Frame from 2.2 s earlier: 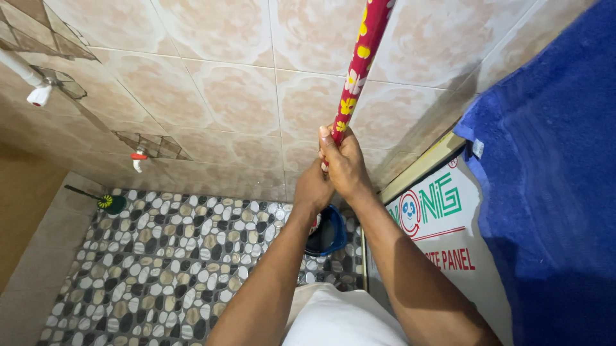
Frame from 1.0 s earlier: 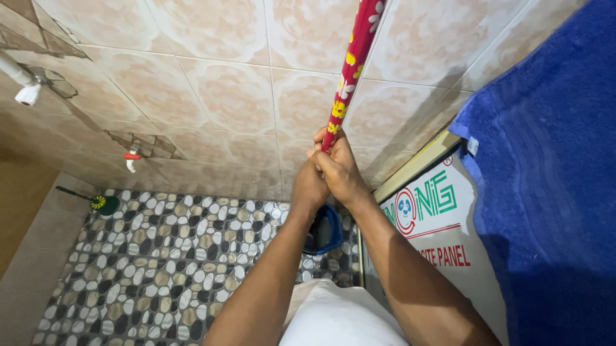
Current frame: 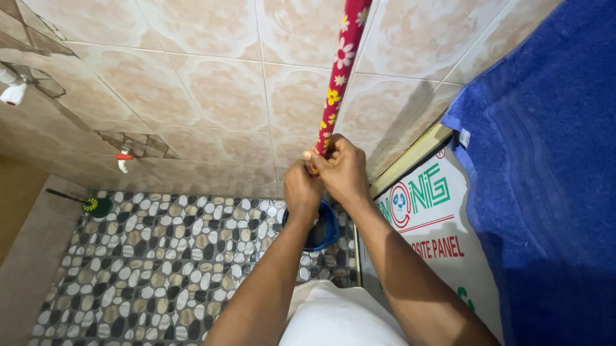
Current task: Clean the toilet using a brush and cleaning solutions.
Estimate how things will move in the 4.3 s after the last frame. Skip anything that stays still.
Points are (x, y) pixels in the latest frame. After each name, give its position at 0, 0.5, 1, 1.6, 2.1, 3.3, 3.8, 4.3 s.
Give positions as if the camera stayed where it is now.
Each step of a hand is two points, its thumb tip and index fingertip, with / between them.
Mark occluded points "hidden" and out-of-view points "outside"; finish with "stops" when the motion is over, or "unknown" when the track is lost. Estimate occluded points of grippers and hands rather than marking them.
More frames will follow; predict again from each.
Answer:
mop with red floral handle: (322, 146) (315, 153) (319, 150) (324, 152) (343, 140) (333, 163) (339, 140) (335, 144)
left hand: (317, 169)/(312, 168) (313, 182)/(309, 179) (317, 181)/(313, 177) (328, 169)/(321, 170) (338, 173)/(331, 163) (343, 163)/(339, 172) (344, 166)/(339, 162) (334, 158)/(332, 163)
right hand: (308, 154)/(317, 149) (303, 168)/(307, 160) (306, 166)/(310, 154) (314, 163)/(322, 156) (330, 120)/(328, 151) (319, 120)/(325, 146) (321, 120)/(329, 146) (309, 132)/(323, 155)

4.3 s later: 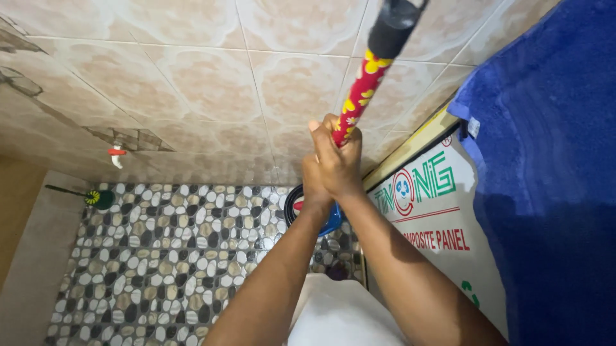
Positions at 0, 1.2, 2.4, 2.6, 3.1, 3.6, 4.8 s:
mop with red floral handle: (341, 136) (333, 142) (362, 115) (364, 112) (355, 105) (354, 98) (374, 117)
left hand: (340, 150)/(337, 154) (338, 153)/(331, 152) (355, 147)/(356, 143) (364, 143)/(364, 139) (353, 135)/(349, 130) (352, 128)/(351, 131) (368, 136)/(369, 140)
right hand: (313, 126)/(328, 150) (317, 124)/(317, 149) (334, 106)/(350, 132) (339, 95)/(351, 121) (342, 74)/(338, 97) (337, 69)/(339, 94) (361, 109)/(360, 115)

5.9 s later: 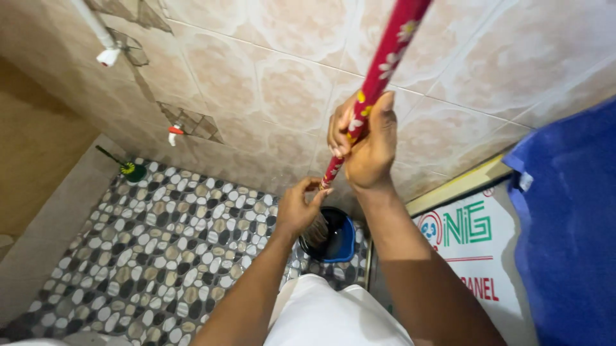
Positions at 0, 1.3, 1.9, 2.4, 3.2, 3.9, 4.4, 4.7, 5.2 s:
mop with red floral handle: (333, 168) (259, 231) (225, 209) (260, 270) (236, 321) outside outside outside outside
left hand: (332, 190)/(322, 180) (280, 222)/(284, 221) (243, 197)/(242, 201) (276, 257)/(274, 257) (242, 287)/(237, 288) outside outside outside outside
right hand: (396, 102)/(351, 123) (212, 178)/(226, 197) (199, 196)/(217, 218) (218, 253)/(238, 269) outside outside outside outside outside

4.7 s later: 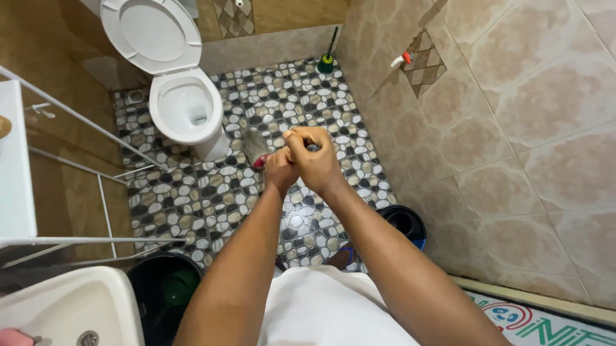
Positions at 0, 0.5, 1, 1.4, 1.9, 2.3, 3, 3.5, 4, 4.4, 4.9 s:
mop with red floral handle: (288, 158) (268, 192) (213, 183) (209, 174) (232, 193) (194, 190) (172, 179) (209, 186) (176, 194) (225, 169) (239, 142)
left hand: (300, 152)/(296, 155) (287, 186)/(283, 193) (231, 171)/(226, 172) (224, 169)/(223, 171) (259, 183)/(256, 192) (217, 177)/(217, 180) (194, 168)/(199, 174) (231, 184)/(236, 193) (181, 178)/(179, 183) (223, 152)/(222, 158) (243, 135)/(240, 130)
right hand: (286, 134)/(297, 154) (226, 151)/(239, 165) (174, 153)/(194, 169) (173, 143)/(194, 163) (169, 155)/(185, 168) (122, 159)/(141, 172) (116, 157)/(142, 165) (142, 173)/(166, 170) (139, 184)/(170, 184) (172, 154)/(185, 152) (176, 128)/(199, 129)

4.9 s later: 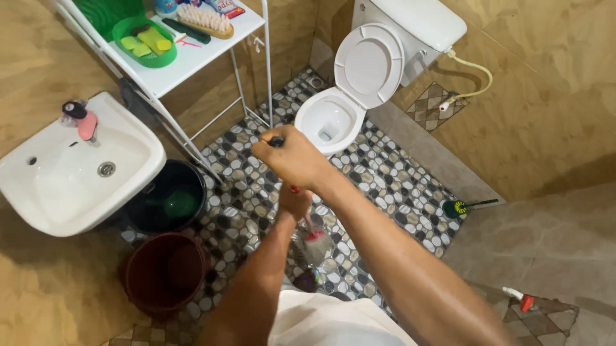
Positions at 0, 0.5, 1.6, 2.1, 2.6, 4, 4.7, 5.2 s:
mop with red floral handle: (295, 190) (244, 135) (216, 51) (240, 58) (236, 81) (279, 87) (304, 122) (346, 159)
left hand: (311, 182)/(314, 177) (264, 132)/(259, 128) (234, 67)/(231, 77) (266, 77)/(259, 98) (262, 106)/(257, 109) (290, 109)/(295, 107) (315, 133)/(311, 134) (355, 176)/(342, 177)
right hand: (257, 148)/(271, 163) (229, 105)/(237, 123) outside/(212, 8) outside/(222, 0) outside/(203, 14) (247, 21)/(257, 37) (297, 66)/(308, 80) (343, 104)/(357, 119)

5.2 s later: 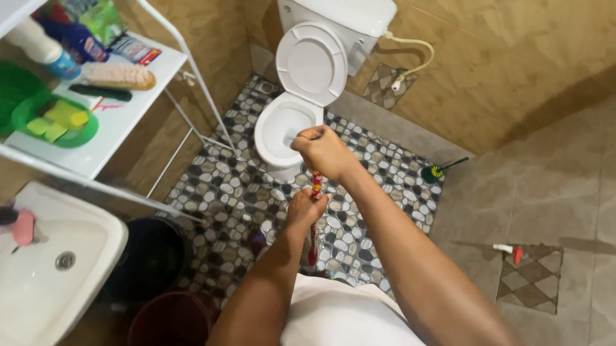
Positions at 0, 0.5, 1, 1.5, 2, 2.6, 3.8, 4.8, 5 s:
mop with red floral handle: (316, 190) (326, 128) (337, 115) (336, 115) (361, 81) (362, 122) (228, 121) (206, 59) (222, 49)
left hand: (330, 197)/(318, 200) (341, 130)/(335, 134) (344, 138)/(338, 142) (343, 137)/(334, 147) (364, 99)/(361, 104) (359, 137)/(350, 144) (250, 136)/(246, 144) (235, 66)/(229, 70) (241, 66)/(236, 76)
right hand: (295, 147)/(313, 159) (326, 82)/(339, 97) (337, 45)/(347, 59) (337, 45)/(340, 59) (368, 20)/(380, 41) (360, 58)/(374, 72) (183, 45)/(207, 72) outside/(182, 4) outside

